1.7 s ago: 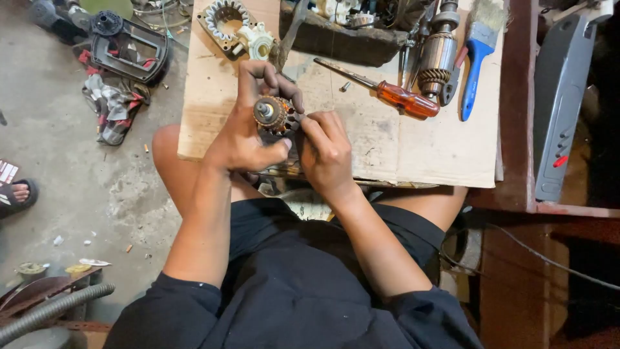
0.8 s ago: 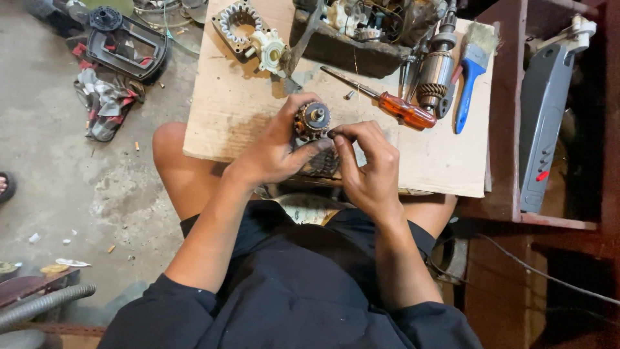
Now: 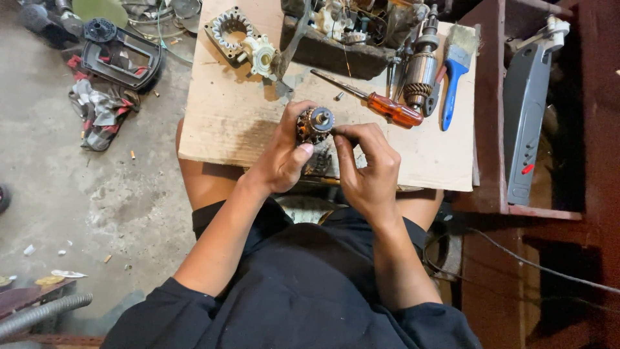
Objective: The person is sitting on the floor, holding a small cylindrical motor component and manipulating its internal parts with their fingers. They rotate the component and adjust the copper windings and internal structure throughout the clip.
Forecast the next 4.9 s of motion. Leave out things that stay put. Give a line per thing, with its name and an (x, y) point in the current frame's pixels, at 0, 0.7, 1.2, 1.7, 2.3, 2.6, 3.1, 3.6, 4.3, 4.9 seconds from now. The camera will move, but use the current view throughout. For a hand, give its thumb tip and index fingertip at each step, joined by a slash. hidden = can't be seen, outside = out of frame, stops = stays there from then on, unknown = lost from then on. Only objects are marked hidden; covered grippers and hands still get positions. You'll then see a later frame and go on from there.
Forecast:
small motor armature with copper windings: (315, 125) (314, 119) (311, 118) (313, 115) (310, 113) (305, 108) (306, 105) (309, 107) (318, 119) (323, 121)
left hand: (310, 149)/(317, 105) (314, 140)/(312, 102) (317, 140)/(310, 100) (315, 138)/(307, 102) (313, 134)/(303, 101) (308, 131)/(304, 99) (297, 129)/(301, 96) (311, 134)/(301, 104) (325, 148)/(303, 116) (323, 147)/(308, 113)
right hand: (342, 132)/(334, 133) (334, 137)/(330, 130) (327, 137)/(322, 129) (326, 137)/(323, 128) (325, 138)/(321, 135) (319, 140)/(315, 138) (318, 136)/(313, 137) (319, 140)/(319, 138) (333, 146)/(331, 146) (341, 141)/(339, 144)

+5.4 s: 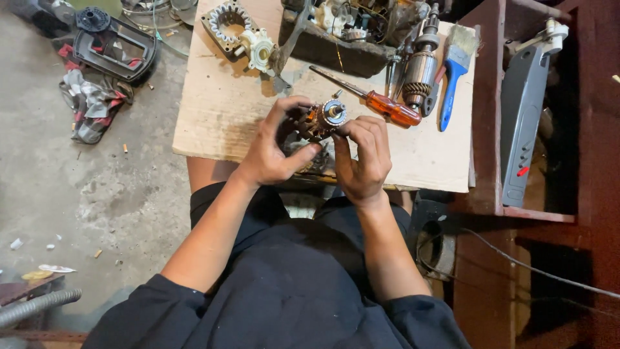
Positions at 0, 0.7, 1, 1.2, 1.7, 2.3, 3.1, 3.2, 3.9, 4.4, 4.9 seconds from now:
small motor armature with copper windings: (322, 120) (304, 116) (305, 118) (303, 121) (294, 117) (299, 110) (282, 106) (283, 105) (293, 107) (295, 109) (305, 108)
left hand: (319, 147)/(310, 102) (301, 134)/(313, 99) (310, 135)/(316, 103) (311, 136)/(312, 105) (306, 135)/(310, 107) (301, 128)/(307, 98) (290, 121)/(297, 82) (290, 117)/(293, 81) (285, 121)/(302, 78) (292, 114)/(298, 87) (296, 129)/(318, 72)
right hand: (335, 129)/(340, 128) (320, 121)/(325, 119) (324, 122)/(327, 119) (324, 123)/(327, 120) (317, 130)/(315, 131) (323, 135)/(313, 134) (306, 137)/(299, 144) (308, 135)/(302, 139) (308, 139)/(304, 139) (311, 137)/(306, 142) (320, 143)/(315, 147)

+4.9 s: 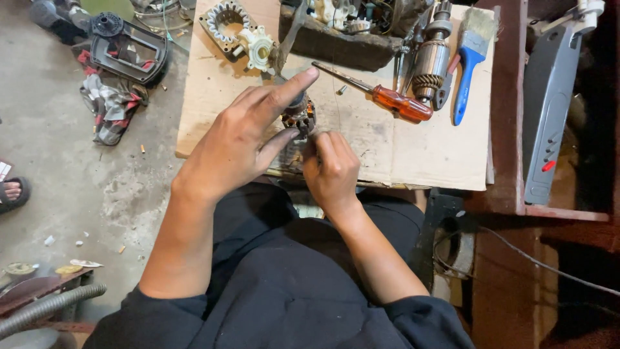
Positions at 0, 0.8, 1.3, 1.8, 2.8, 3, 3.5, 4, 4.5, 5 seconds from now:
small motor armature with copper windings: (298, 112) (298, 113) (293, 118) (283, 123) (292, 105) (299, 106) (306, 107) (300, 107) (310, 116) (310, 117)
left hand: (292, 134)/(308, 75) (292, 130)/(314, 80) (287, 132)/(301, 96) (277, 138)/(285, 103) (304, 131)/(291, 64) (313, 134)/(305, 72) (306, 131)/(313, 71) (302, 131)/(306, 71) (307, 141)/(319, 88) (311, 143)/(323, 94)
right hand: (321, 145)/(315, 150) (309, 139)/(309, 144) (309, 142)/(307, 141) (311, 145)/(302, 143) (319, 146)/(309, 140) (317, 143)/(314, 147) (314, 141)/(319, 149) (316, 148)/(313, 141) (320, 143)/(319, 142) (322, 136)/(324, 136)

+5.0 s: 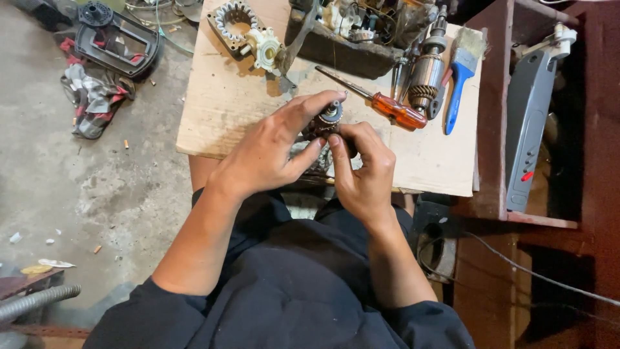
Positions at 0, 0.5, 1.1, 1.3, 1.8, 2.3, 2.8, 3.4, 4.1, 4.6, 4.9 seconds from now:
small motor armature with copper windings: (324, 117) (320, 119) (307, 123) (304, 126) (295, 128) (288, 123) (297, 120) (322, 110) (324, 116) (330, 127) (322, 122)
left hand: (322, 143)/(339, 96) (318, 141)/(331, 97) (315, 142)/(311, 108) (312, 146)/(310, 110) (299, 146)/(303, 111) (302, 130)/(292, 105) (306, 146)/(298, 101) (317, 140)/(325, 92) (315, 142)/(328, 100) (334, 153)/(340, 108) (318, 142)/(333, 107)
right hand: (335, 136)/(335, 136) (339, 129)/(343, 128) (326, 132)/(330, 130) (322, 136)/(328, 131) (319, 133)/(324, 137) (321, 138)/(319, 136) (319, 137)/(319, 133) (329, 144)/(325, 139) (337, 146)/(338, 143) (356, 126)/(349, 126) (346, 128)/(344, 126)

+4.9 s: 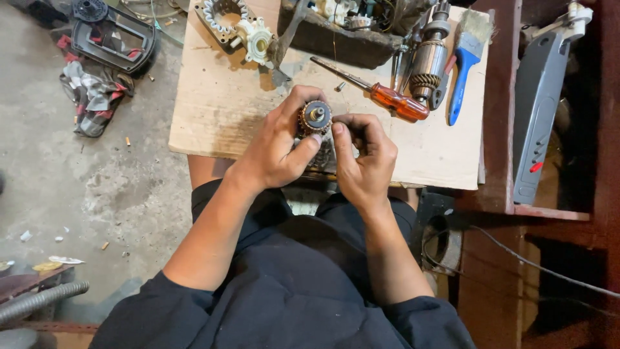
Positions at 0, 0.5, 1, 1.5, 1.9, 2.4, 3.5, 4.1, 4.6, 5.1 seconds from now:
small motor armature with copper windings: (315, 118) (300, 122) (295, 125) (285, 125) (286, 126) (289, 129) (304, 108) (314, 102) (312, 100) (318, 106)
left hand: (311, 140)/(326, 102) (306, 143)/(310, 81) (304, 143)/(298, 102) (292, 139)/(286, 105) (291, 140)/(289, 107) (281, 143)/(291, 112) (306, 134)/(302, 80) (310, 129)/(313, 72) (317, 133)/(306, 70) (319, 140)/(314, 82)
right hand: (341, 124)/(339, 122) (326, 125)/(325, 124) (318, 129)/(320, 130) (312, 130)/(311, 128) (310, 131)/(303, 111) (300, 142)/(304, 120) (325, 130)/(328, 119) (328, 134)/(325, 138) (323, 137)/(320, 133) (333, 141)/(332, 137)

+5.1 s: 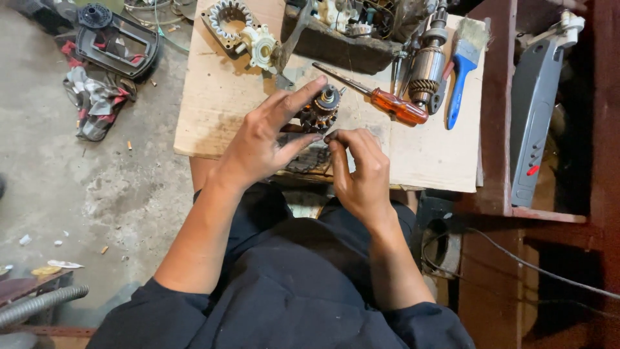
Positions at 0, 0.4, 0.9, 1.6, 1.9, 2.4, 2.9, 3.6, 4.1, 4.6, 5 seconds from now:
small motor armature with copper windings: (320, 109) (323, 116) (318, 117) (311, 115) (304, 113) (300, 113) (311, 106) (317, 112) (323, 112) stops
left hand: (321, 142)/(317, 86) (317, 146)/(325, 90) (323, 142)/(324, 94) (314, 135)/(323, 97) (311, 131)/(312, 96) (296, 136)/(305, 96) (306, 135)/(314, 80) (316, 140)/(322, 86) (320, 140)/(330, 86) (321, 137)/(329, 89) (320, 140)/(330, 92)
right hand: (334, 142)/(334, 139) (339, 137)/(335, 135) (343, 133)/(339, 133) (335, 127)/(337, 129) (331, 125)/(329, 121) (323, 133)/(317, 136) (325, 139)/(318, 143) (335, 139)/(329, 137) (342, 134)/(335, 136) stops

